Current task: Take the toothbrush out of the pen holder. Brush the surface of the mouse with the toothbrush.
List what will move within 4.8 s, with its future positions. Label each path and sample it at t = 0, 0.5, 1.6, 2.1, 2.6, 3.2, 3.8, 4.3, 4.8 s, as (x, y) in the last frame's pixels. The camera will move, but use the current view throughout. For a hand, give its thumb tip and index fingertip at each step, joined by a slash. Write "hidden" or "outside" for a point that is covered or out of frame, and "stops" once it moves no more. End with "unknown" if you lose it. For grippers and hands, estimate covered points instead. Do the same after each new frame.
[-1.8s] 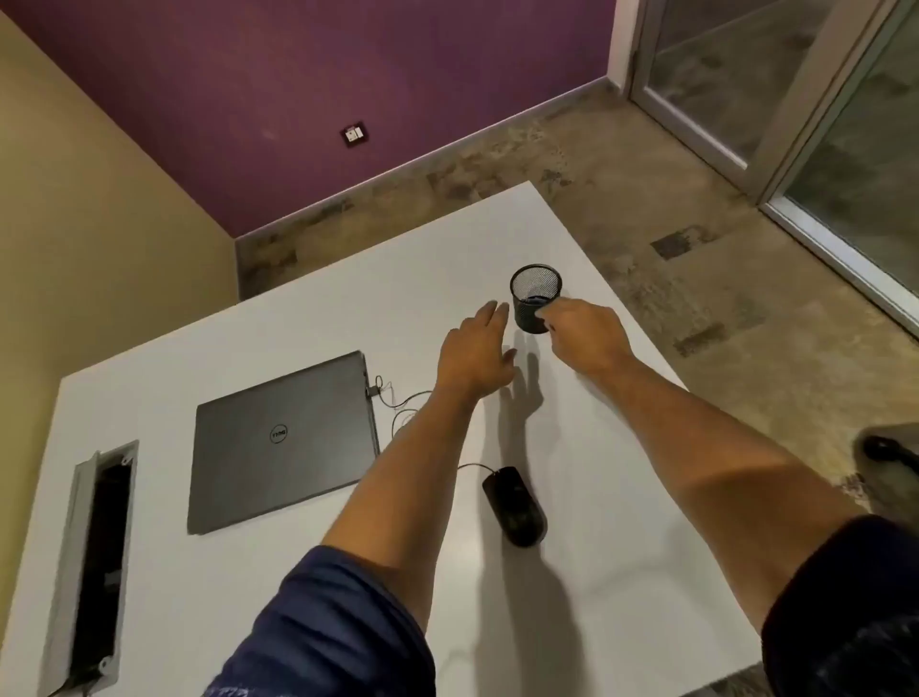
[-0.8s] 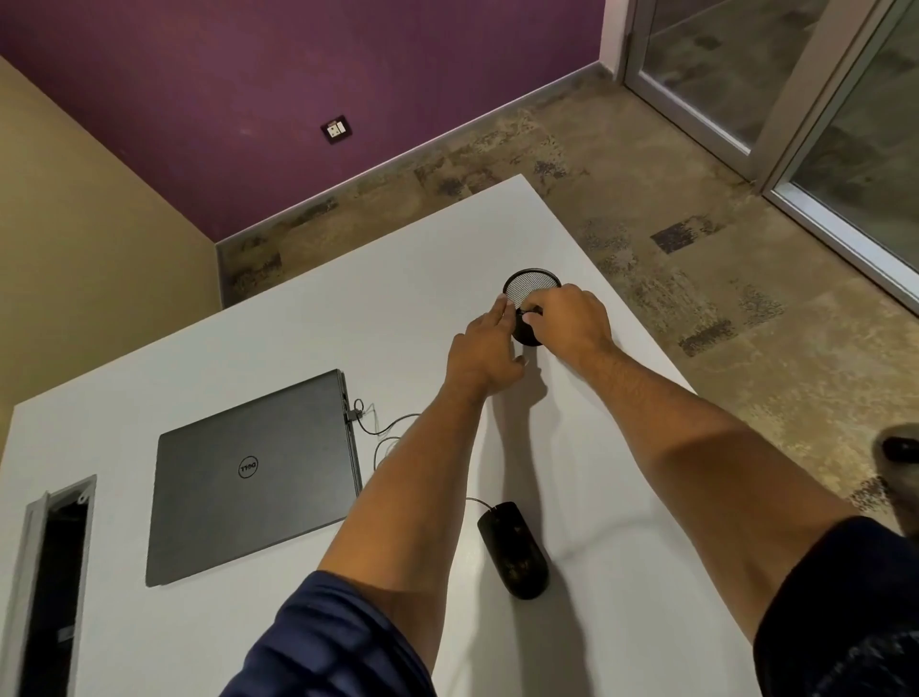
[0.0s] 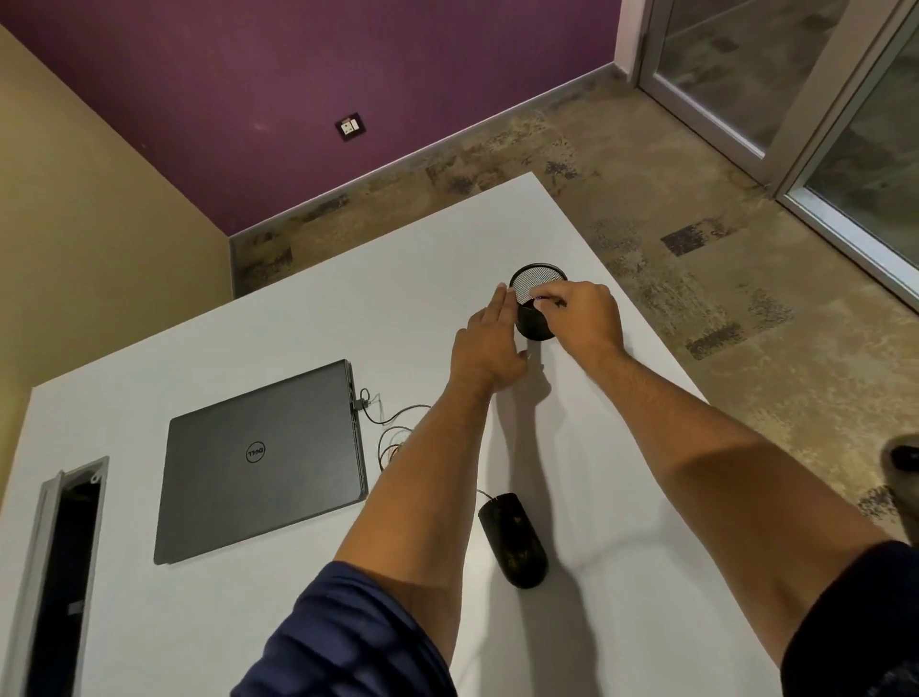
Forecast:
small blue toothbrush: (551, 300) (549, 362) (563, 552) (557, 554) (571, 548) (549, 546) (550, 555) (564, 562) (574, 564)
left hand: (525, 355)/(508, 291) (508, 425)/(486, 372) (531, 625)/(488, 528) (540, 614)/(493, 523) (540, 612)/(498, 521) (534, 611)/(493, 533) (530, 608)/(496, 534) (530, 607)/(491, 521) (526, 608)/(492, 523)
right hand: (543, 297)/(538, 285) (556, 352)/(564, 353) (592, 565)/(587, 562) (582, 569)/(582, 556) (594, 561)/(589, 564) (578, 557)/(569, 557) (573, 562)/(566, 565) (590, 565)/(586, 567) (598, 569)/(592, 571)

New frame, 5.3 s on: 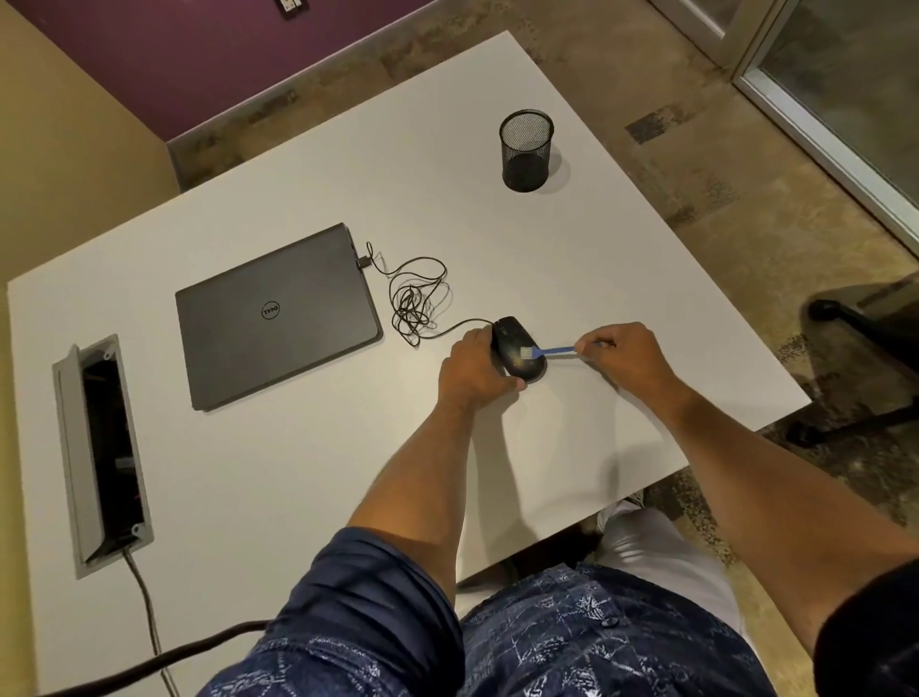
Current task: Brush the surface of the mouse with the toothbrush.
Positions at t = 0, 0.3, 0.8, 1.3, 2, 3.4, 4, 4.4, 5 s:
small blue toothbrush: (563, 349) (569, 331) (541, 335) (568, 338) (535, 325) (549, 359) (537, 342) (566, 365) (557, 366)
left hand: (526, 387)/(498, 338) (531, 387)/(498, 337) (527, 381)/(494, 337) (531, 383)/(495, 334) (525, 384)/(492, 331) (484, 366)/(492, 333) (484, 369)/(489, 332) (492, 363)/(494, 340) (498, 351)/(495, 341)
right hand: (583, 349)/(578, 353) (588, 333)/(585, 335) (563, 335)/(558, 339) (585, 338)/(586, 348) (555, 323)/(551, 328) (571, 345)/(560, 350) (557, 335)/(548, 340) (583, 353)/(577, 356) (574, 355)/(567, 359)

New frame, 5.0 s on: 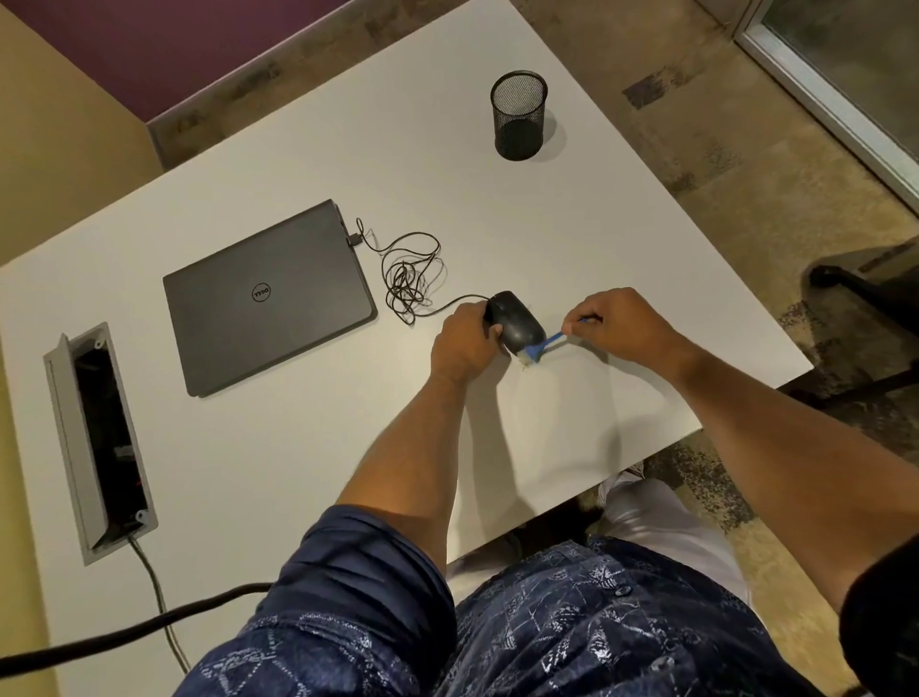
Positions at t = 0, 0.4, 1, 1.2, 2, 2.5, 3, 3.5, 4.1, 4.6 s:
small blue toothbrush: (556, 339) (534, 329) (573, 329) (568, 337) (560, 322) (545, 299) (520, 287) (509, 280) (523, 276) (548, 300)
left hand: (495, 327)/(492, 317) (485, 340)/(494, 325) (489, 352)/(494, 335) (487, 348)/(495, 336) (481, 346)/(490, 333) (480, 344)/(492, 327) (487, 339)/(490, 328) (515, 334)/(488, 315) stops
right hand: (573, 328)/(566, 331) (552, 323)/(545, 328) (593, 324)/(588, 326) (588, 331)/(582, 334) (578, 317)/(576, 323) (562, 293)/(562, 300) (537, 277)/(534, 282) (526, 264)/(522, 271) (539, 262)/(537, 265) (565, 288)/(561, 291)

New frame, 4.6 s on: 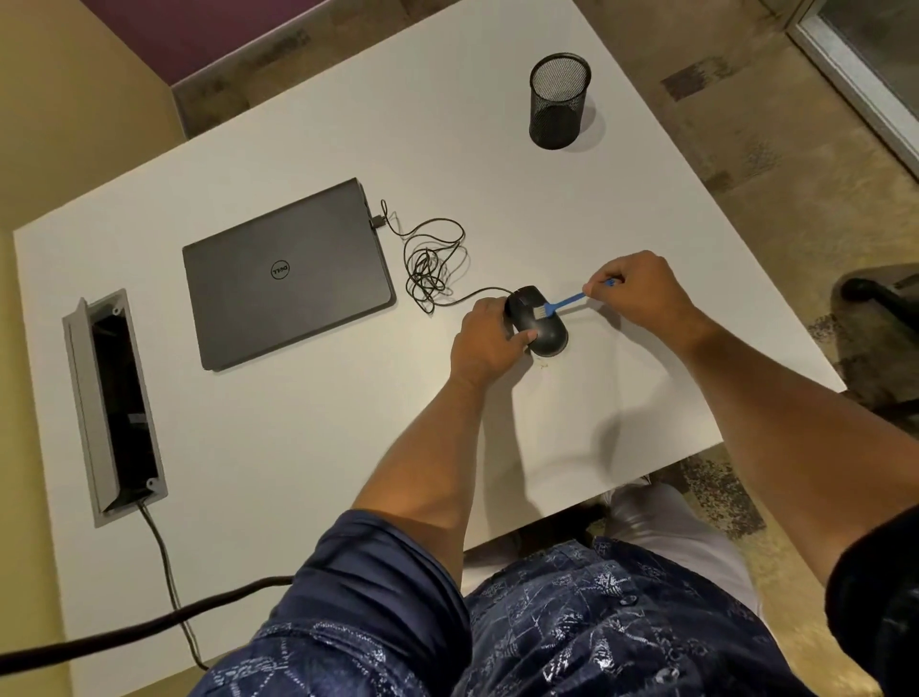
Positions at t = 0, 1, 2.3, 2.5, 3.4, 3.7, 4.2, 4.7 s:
small blue toothbrush: (573, 299) (591, 322) (596, 316) (597, 319) (569, 307) (575, 304) (590, 326) (576, 259)
left hand: (532, 333)/(509, 305) (503, 330)/(509, 324) (551, 348)/(516, 300) (565, 361)/(517, 305) (514, 348)/(508, 304) (497, 338)/(509, 304) (509, 341)/(511, 309) (515, 288)/(512, 270)
right hand: (592, 288)/(588, 291) (610, 315)/(610, 318) (614, 308)/(614, 317) (613, 311)/(614, 321) (585, 302)/(582, 307) (591, 293)/(589, 294) (608, 318)/(617, 333) (592, 249)/(592, 254)

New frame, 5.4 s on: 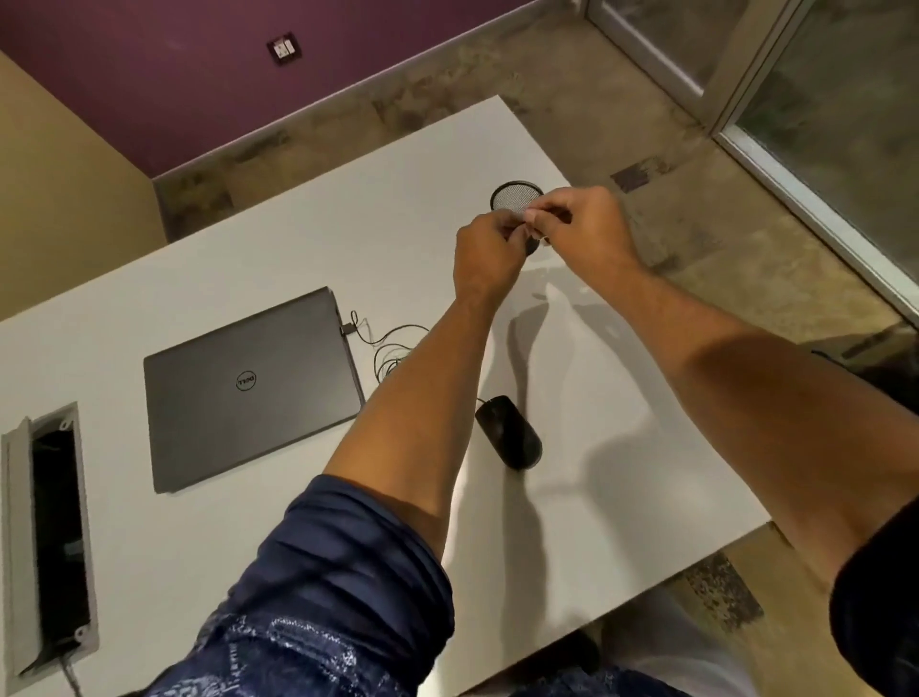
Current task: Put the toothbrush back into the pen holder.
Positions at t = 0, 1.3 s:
left hand: (522, 225)/(528, 227) (513, 250)/(511, 223)

